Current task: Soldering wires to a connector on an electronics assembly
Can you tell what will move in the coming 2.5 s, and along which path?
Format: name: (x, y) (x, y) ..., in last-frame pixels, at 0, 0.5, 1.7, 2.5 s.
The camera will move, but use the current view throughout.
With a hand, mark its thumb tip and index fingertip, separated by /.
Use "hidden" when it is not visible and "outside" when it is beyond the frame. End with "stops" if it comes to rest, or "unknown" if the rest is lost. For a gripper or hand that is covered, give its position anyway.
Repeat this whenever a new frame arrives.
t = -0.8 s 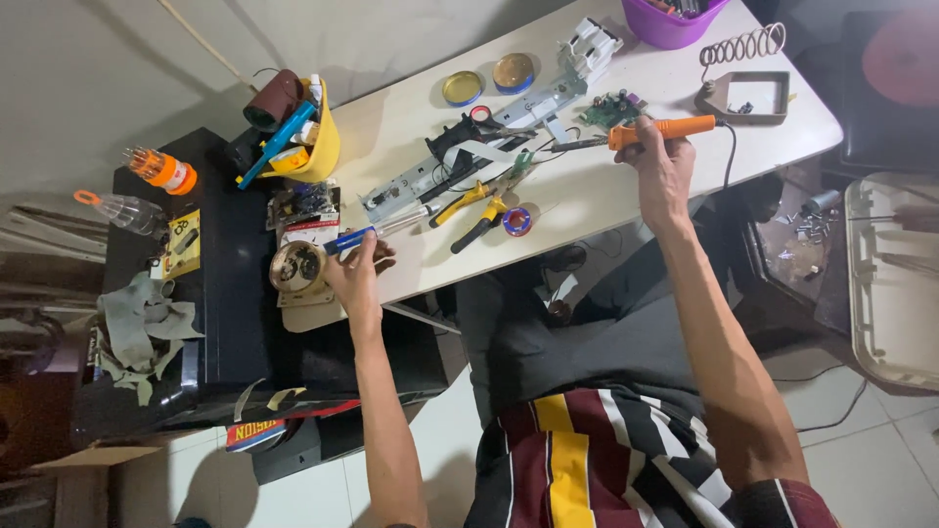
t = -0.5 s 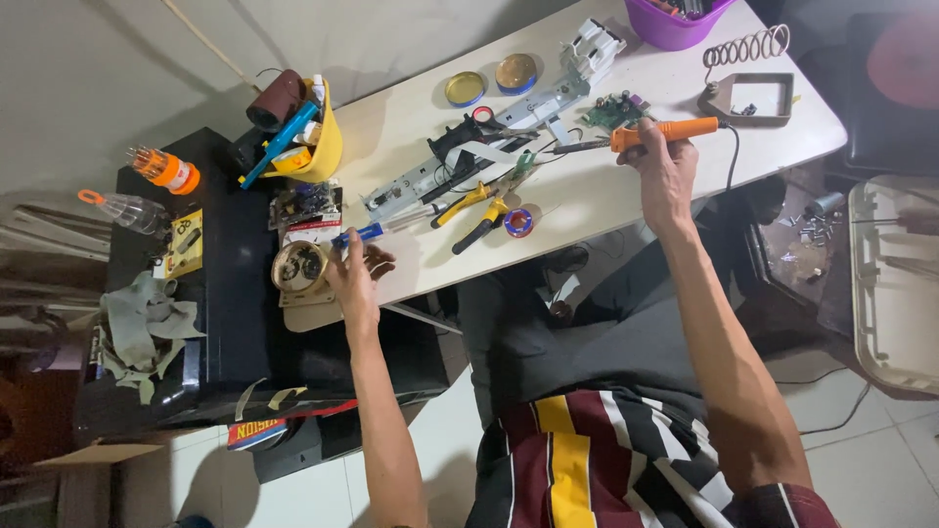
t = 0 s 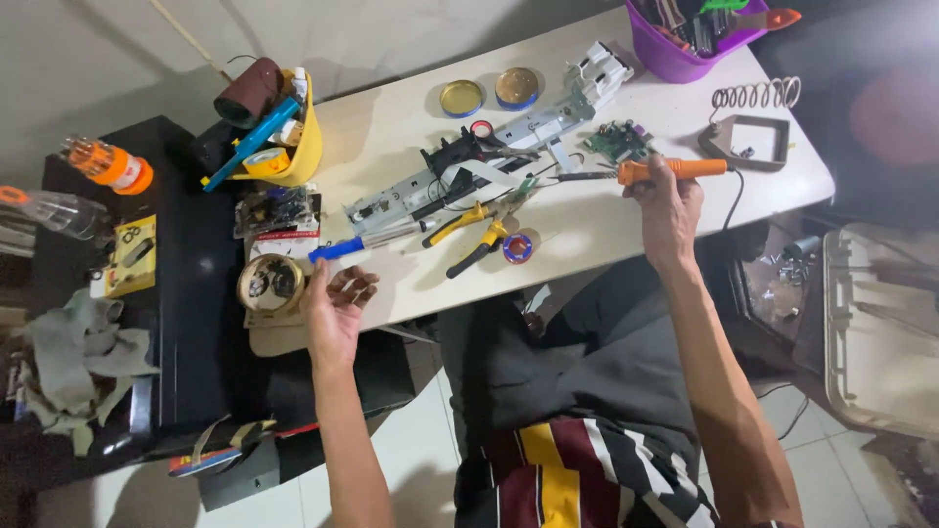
orange soldering iron: (653, 172) (653, 174) (685, 150) (681, 151)
left hand: (322, 259)/(339, 263) (379, 275)/(358, 250) (542, 167)/(535, 167) (540, 170)/(535, 164)
right hand: (656, 157)/(644, 165) (657, 160)/(648, 165) (692, 147)/(684, 133) (685, 148)/(677, 135)

